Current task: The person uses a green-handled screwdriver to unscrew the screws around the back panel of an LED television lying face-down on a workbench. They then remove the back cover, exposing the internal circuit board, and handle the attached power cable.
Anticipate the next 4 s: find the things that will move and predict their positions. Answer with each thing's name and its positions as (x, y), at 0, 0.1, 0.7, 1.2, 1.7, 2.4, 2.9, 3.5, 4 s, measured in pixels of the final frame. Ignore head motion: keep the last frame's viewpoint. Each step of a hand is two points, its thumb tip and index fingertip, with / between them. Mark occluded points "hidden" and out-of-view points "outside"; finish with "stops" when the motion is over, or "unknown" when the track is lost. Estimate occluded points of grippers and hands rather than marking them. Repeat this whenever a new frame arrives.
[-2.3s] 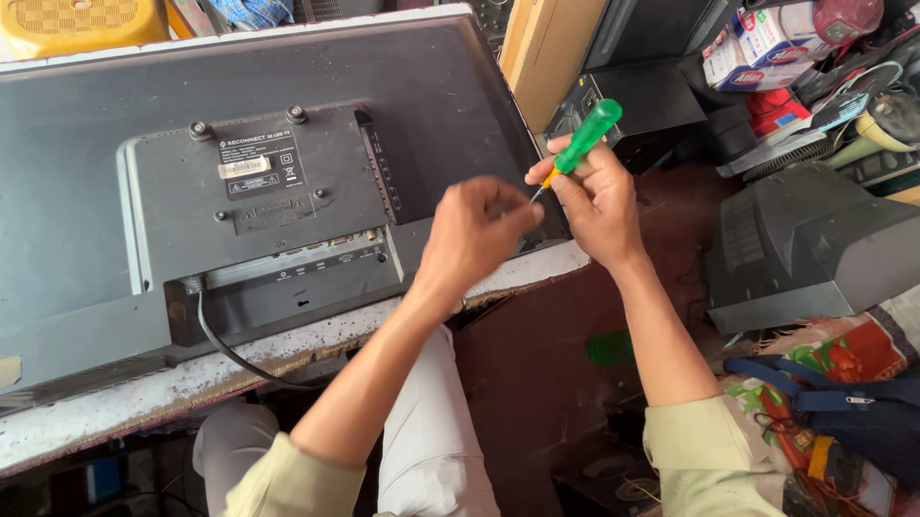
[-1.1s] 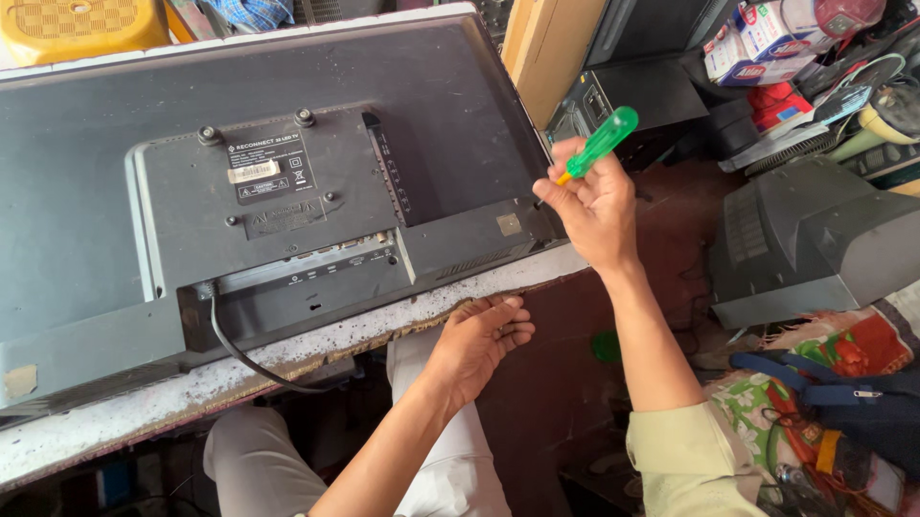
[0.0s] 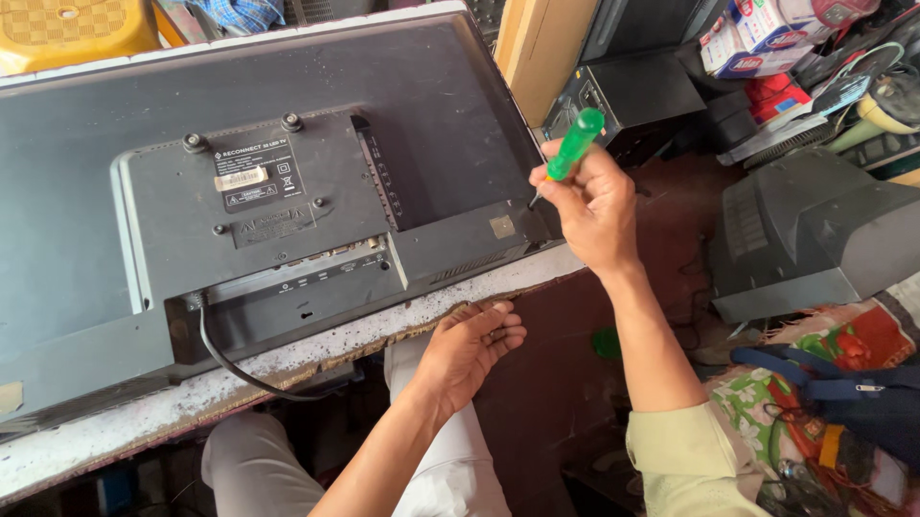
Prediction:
green-handled screwdriver: (566, 158) (570, 156) (565, 153) (638, 195) (667, 216) (641, 208) (638, 206) (635, 169) (642, 171)
left hand: (499, 304)/(508, 309) (498, 304)/(506, 309) (498, 302)/(514, 302) (508, 263)/(533, 268) (515, 326)/(525, 311) (506, 327)/(522, 332) (511, 325)/(528, 331) (665, 186)/(651, 153) (684, 193)/(634, 184)
right hand: (542, 182)/(547, 152) (541, 185)/(545, 155) (547, 176)/(549, 143) (606, 213)/(623, 178) (633, 220)/(658, 200) (612, 216)/(633, 199) (609, 214)/(629, 198) (592, 208)/(609, 205) (596, 209)/(615, 206)

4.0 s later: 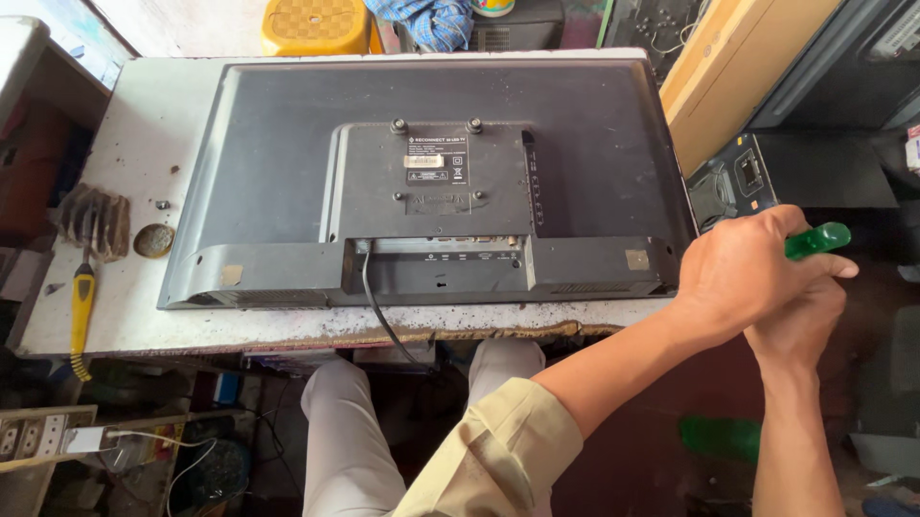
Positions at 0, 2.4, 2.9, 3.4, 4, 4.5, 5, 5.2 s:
green-handled screwdriver: (808, 243) hidden hidden (730, 254) (752, 229) (784, 237) (772, 245) (774, 246)

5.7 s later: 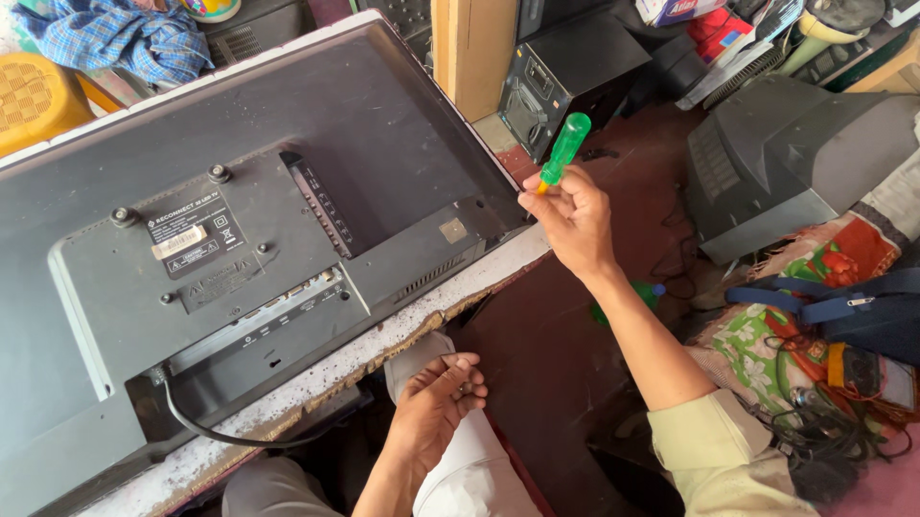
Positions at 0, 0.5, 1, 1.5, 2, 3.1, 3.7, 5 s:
green-handled screwdriver: (558, 162) (581, 163) (519, 310) (382, 224) (253, 257) (266, 255) (229, 288) (138, 326)
left hand: (463, 362)/(474, 362) (472, 344)/(490, 335) (446, 346)/(461, 337) (334, 464)/(350, 448) (311, 480)/(328, 498) (130, 359)/(156, 321) (214, 323)/(223, 291) (229, 303)/(245, 277)
right hand: (526, 196)/(531, 183) (554, 190)/(551, 175) (485, 335)/(484, 320) (332, 240)/(342, 226) (212, 289)/(224, 275) (219, 287)/(239, 269) (193, 317)/(205, 304) (163, 303)/(99, 297)

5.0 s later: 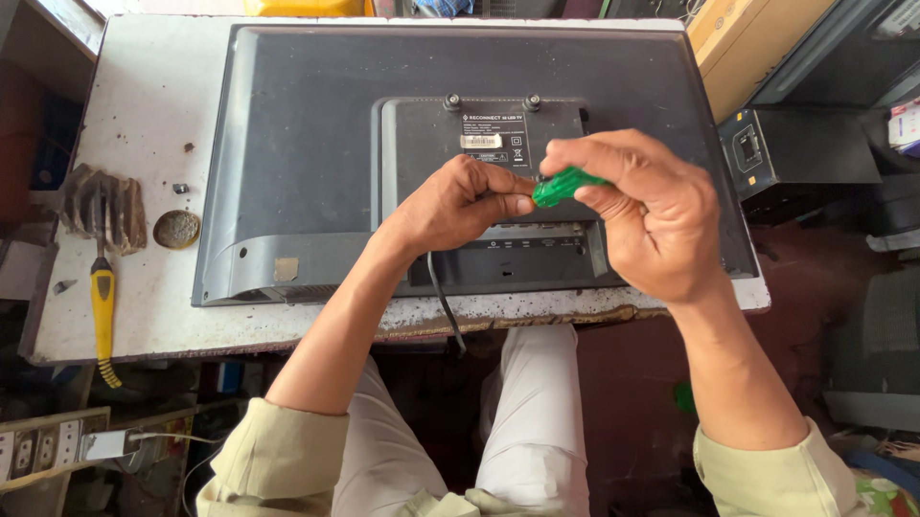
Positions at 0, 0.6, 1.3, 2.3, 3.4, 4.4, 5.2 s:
left hand: (532, 207)/(545, 193) (506, 216)/(514, 199) (531, 239)/(540, 246) (512, 210)/(521, 205) (514, 211)/(514, 200) (506, 220)/(506, 209) (510, 221)/(509, 207)
right hand: (579, 181)/(563, 153) (566, 207)/(562, 177) (508, 260)/(522, 249) (573, 188)/(562, 180) (562, 184)/(535, 151) (567, 170)/(587, 101) (514, 186)/(528, 152)

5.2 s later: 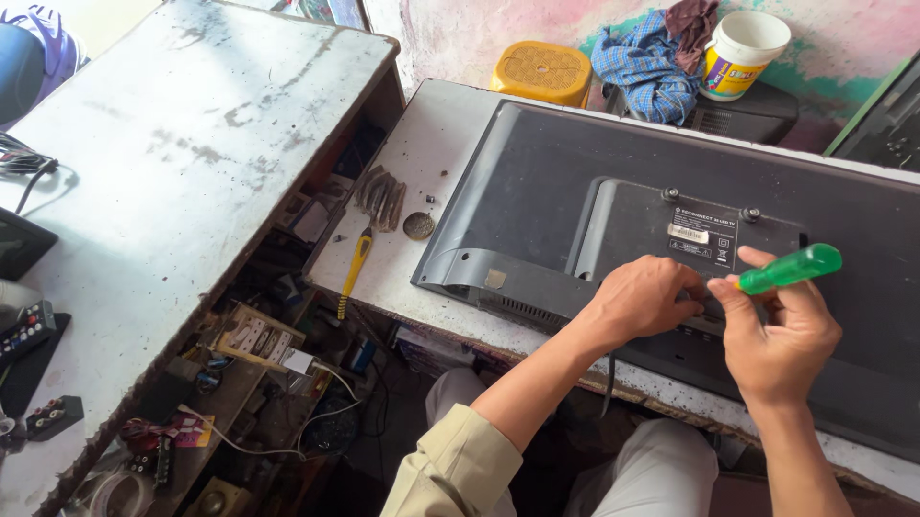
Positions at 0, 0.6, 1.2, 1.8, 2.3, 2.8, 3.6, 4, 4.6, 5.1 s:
green-handled screwdriver: (769, 276) (764, 276) (824, 290) outside outside (916, 265) (896, 285) outside outside outside
left hand: (697, 309)/(699, 297) (698, 311)/(695, 298) (694, 300)/(699, 297) (659, 236)/(649, 258) (652, 273)/(659, 272) (713, 276)/(718, 286) (770, 275)/(780, 272) (785, 274)/(800, 273) (824, 282)/(819, 271) (831, 285)/(812, 272)
right hand: (721, 278)/(747, 253) (723, 286)/(739, 257) (811, 290)/(797, 291) (894, 284)/outside (879, 260)/(905, 250) (876, 260)/(902, 253) (854, 274)/(876, 269) (874, 259)/(905, 256) (868, 259)/(887, 239) (878, 257)/(907, 229)

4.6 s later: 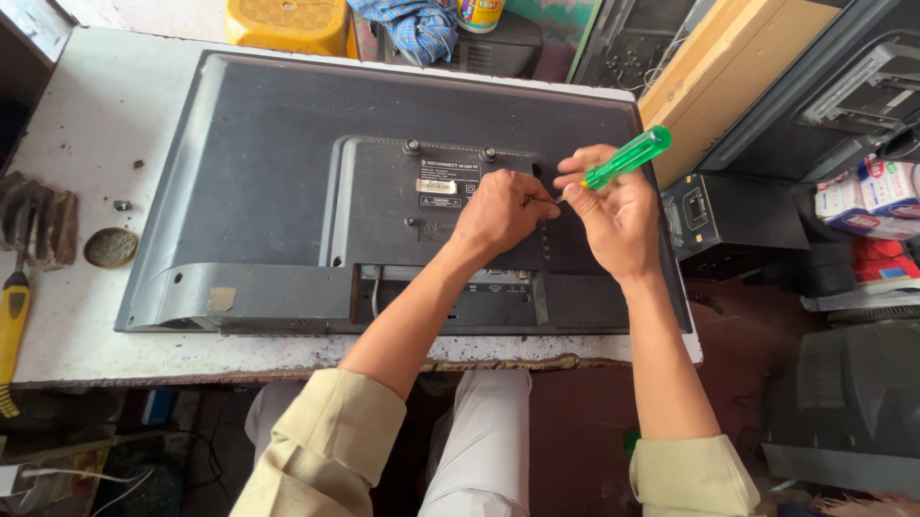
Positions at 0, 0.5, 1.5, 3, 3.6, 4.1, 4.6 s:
green-handled screwdriver: (609, 169) (609, 163) (608, 177) (673, 268) hidden hidden (577, 245)
left hand: (554, 208)/(550, 199) (558, 211)/(545, 200) (531, 217)/(535, 210) (256, 112)/(246, 154) outside outside outside
right hand: (573, 184)/(583, 163) (579, 181)/(594, 150) (561, 184)/(579, 165) (647, 264)/(667, 252) unknown

